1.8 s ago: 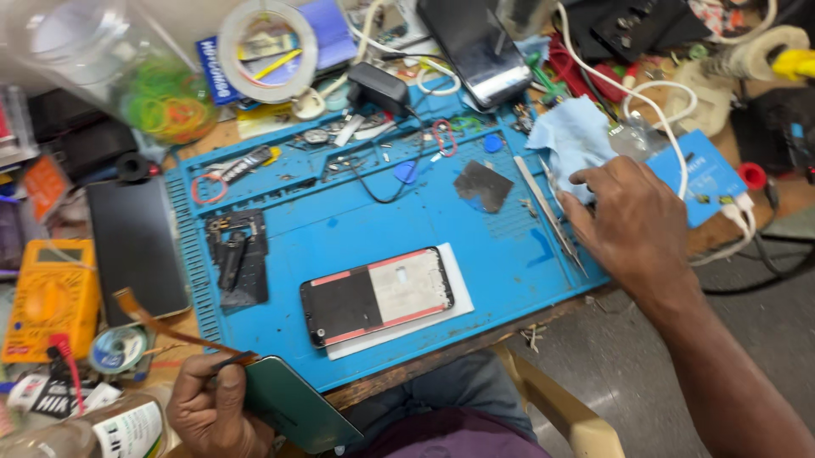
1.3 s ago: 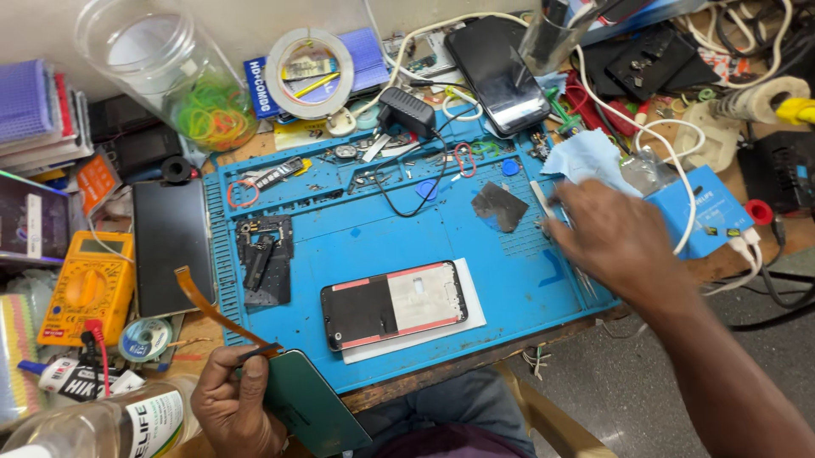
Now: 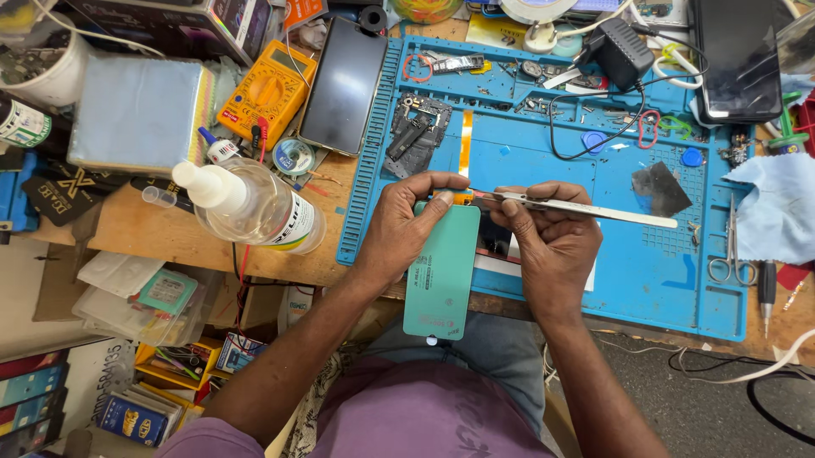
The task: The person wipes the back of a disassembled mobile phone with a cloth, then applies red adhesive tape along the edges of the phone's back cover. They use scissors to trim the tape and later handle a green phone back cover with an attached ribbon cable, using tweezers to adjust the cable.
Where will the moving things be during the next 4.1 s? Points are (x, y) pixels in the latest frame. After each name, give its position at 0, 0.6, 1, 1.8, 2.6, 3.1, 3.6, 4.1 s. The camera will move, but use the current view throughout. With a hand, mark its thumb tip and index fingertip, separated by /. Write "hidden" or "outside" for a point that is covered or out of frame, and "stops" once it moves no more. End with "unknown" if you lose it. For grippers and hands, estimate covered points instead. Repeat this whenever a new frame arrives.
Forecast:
long steel tweezers: (573, 207) (570, 207) (569, 210) (567, 214) (567, 217) (567, 217) (564, 221) (554, 224)
left hand: (451, 195)/(470, 186) (454, 198)/(468, 189) (455, 198)/(469, 189) (453, 199)/(467, 189) (454, 201)/(467, 191) (454, 201)/(468, 190) (457, 205)/(471, 192) (467, 217)/(471, 186)
right hand: (512, 202)/(529, 191) (509, 204)/(525, 193) (508, 204)/(525, 192) (508, 206)/(527, 199) (509, 207)/(528, 201) (509, 207)/(526, 200) (501, 210)/(519, 202) (500, 209)/(513, 201)

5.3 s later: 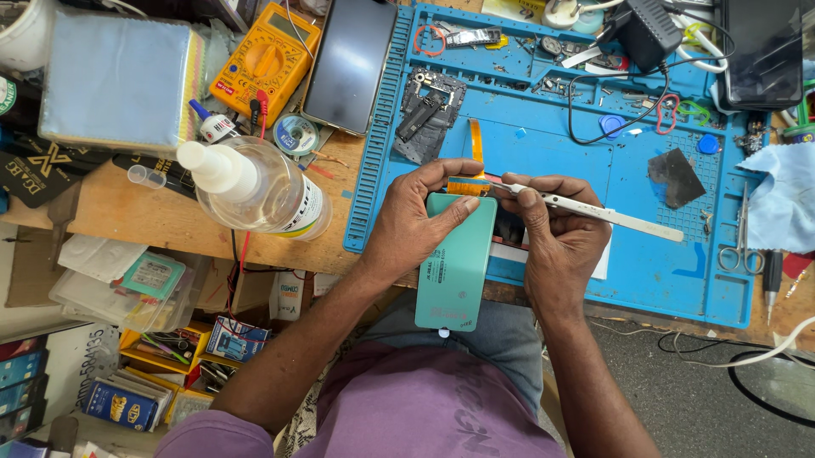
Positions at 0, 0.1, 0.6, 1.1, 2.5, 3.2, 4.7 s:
green phone panel with orange ribbon cable: (455, 262) (454, 262) (457, 262) (461, 260) (515, 256) (500, 251) (503, 257)
long steel tweezers: (583, 209) (579, 208) (578, 201) (769, 221) (743, 225) stops
left hand: (476, 203)/(481, 170) (477, 204)/(482, 170) (477, 204)/(481, 166) (481, 203)/(465, 152) (528, 211)/(537, 195) (519, 206)/(532, 190) (517, 217)/(530, 200)
right hand: (524, 190)/(528, 184) (520, 191)/(524, 183) (512, 187)/(521, 179) (723, 223)/(776, 197) (559, 186)/(567, 181) (534, 231)/(532, 222) (530, 225)/(536, 211)

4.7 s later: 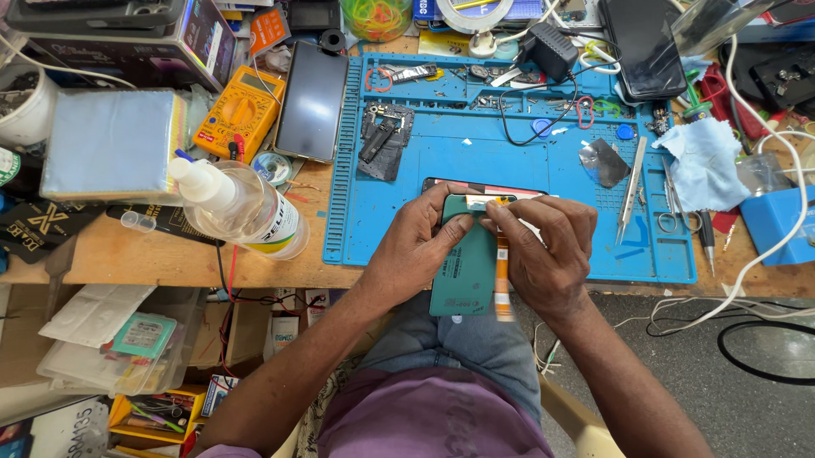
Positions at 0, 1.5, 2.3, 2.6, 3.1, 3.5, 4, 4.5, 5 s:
green phone panel with orange ribbon cable: (467, 256) (473, 271) (469, 273) (467, 272) (466, 268) (461, 242) (467, 248) (469, 257) (469, 259)
left hand: (473, 218)/(482, 204) (479, 236)/(480, 226) (476, 227)/(480, 218) (471, 211)/(477, 214) (472, 211)/(473, 214) (458, 193)/(460, 199) (459, 197)/(458, 204) (462, 209)/(469, 209) (468, 224)/(473, 205)
right hand: (486, 225)/(486, 210) (501, 215)/(496, 225) (492, 213)/(493, 211) (488, 210)/(492, 202) (483, 224)/(485, 204) (470, 276)/(489, 199) (484, 221)/(501, 176) (486, 218)/(492, 203) (487, 208)/(489, 207)

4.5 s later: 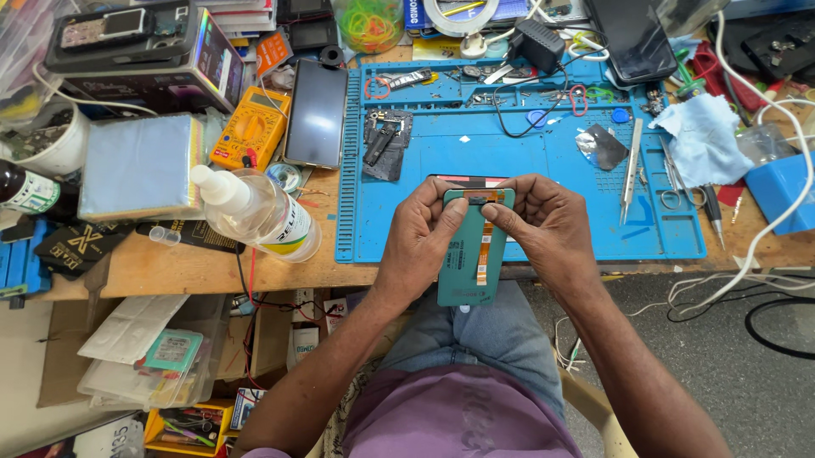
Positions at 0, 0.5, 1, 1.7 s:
green phone panel with orange ribbon cable: (474, 248) (474, 250) (458, 252) (404, 249)
left hand: (463, 203)/(470, 202) (470, 216)/(474, 198) (443, 207)/(448, 192) (394, 195)/(401, 185)
right hand: (487, 210)/(492, 196) (488, 200)/(490, 200) (496, 222)/(507, 194) (521, 185)/(517, 138)

